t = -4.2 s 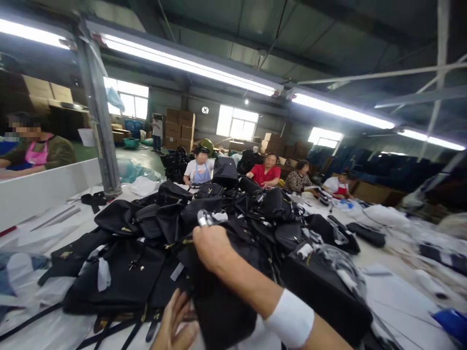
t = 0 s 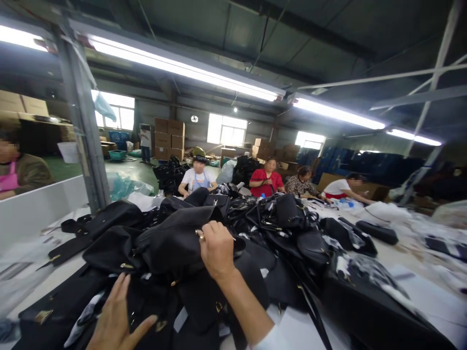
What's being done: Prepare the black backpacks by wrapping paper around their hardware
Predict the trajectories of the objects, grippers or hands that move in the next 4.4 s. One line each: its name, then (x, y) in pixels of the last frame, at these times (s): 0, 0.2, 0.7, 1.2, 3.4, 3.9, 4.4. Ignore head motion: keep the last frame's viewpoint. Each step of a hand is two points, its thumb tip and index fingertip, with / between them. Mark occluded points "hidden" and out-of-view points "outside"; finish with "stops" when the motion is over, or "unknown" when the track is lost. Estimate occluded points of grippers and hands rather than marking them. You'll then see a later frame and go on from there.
black backpack with gold zipper: (177, 243) (151, 262) hidden hidden hidden hidden hidden
right hand: (200, 234)/(202, 239) (176, 247)/(185, 254) (202, 295)/(200, 283) unknown

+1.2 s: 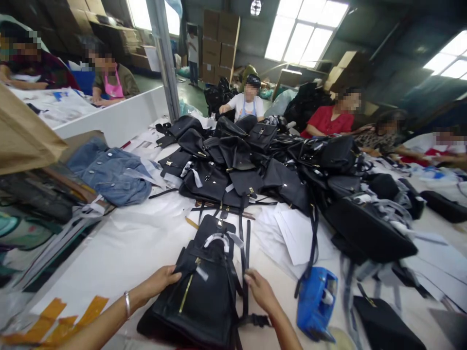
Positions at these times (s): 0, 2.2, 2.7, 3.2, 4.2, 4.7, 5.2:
black backpack with gold zipper: (198, 294) (203, 309) (200, 304) (181, 297) (228, 261) (224, 243) (220, 278)
right hand: (248, 278)/(244, 275) (258, 215)/(259, 215) unknown

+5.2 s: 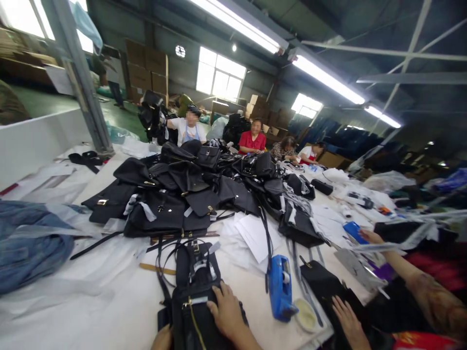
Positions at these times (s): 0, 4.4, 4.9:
black backpack with gold zipper: (198, 311) (198, 324) (198, 324)
left hand: (195, 311)/(190, 320) (154, 341)/outside unknown

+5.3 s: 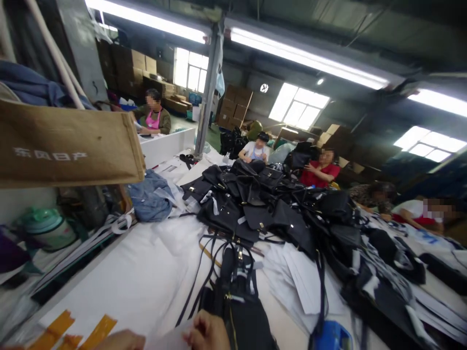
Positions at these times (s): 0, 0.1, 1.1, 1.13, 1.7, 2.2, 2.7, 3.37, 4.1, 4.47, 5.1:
black backpack with gold zipper: (239, 316) (239, 316) (239, 316) (239, 316) (219, 321) (227, 315) (227, 315) (215, 309) (215, 314) (216, 312) (217, 310)
translucent white paper sleeve: (169, 339) outside (132, 303) (133, 302) (179, 318) (173, 314) (165, 315) (169, 309) (171, 308) (176, 303) (176, 304)
right hand: (187, 334)/(191, 338) (185, 337)/(188, 342) (222, 312)/(231, 320) (221, 312)/(229, 320) (224, 298)/(228, 284) (197, 291)/(201, 292) (185, 284)/(190, 292) (212, 259)/(216, 265) (218, 261)/(219, 266) stops

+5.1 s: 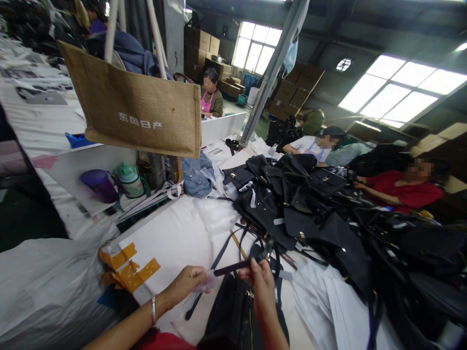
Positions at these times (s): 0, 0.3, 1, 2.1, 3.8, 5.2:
black backpack with gold zipper: (244, 309) (245, 310) (248, 311) (245, 322) (254, 282) (254, 282)
translucent white paper sleeve: (207, 282) (209, 281) (208, 292) (202, 309) hidden hidden
left hand: (210, 272)/(213, 285) (213, 270)/(216, 281) (214, 277)/(212, 295) (201, 288)/(202, 289) (216, 236)/(219, 239) unknown
right hand: (254, 260)/(253, 265) (243, 264)/(243, 271) (218, 278)/(223, 283) (225, 273)/(222, 273) (226, 237)/(224, 239) unknown

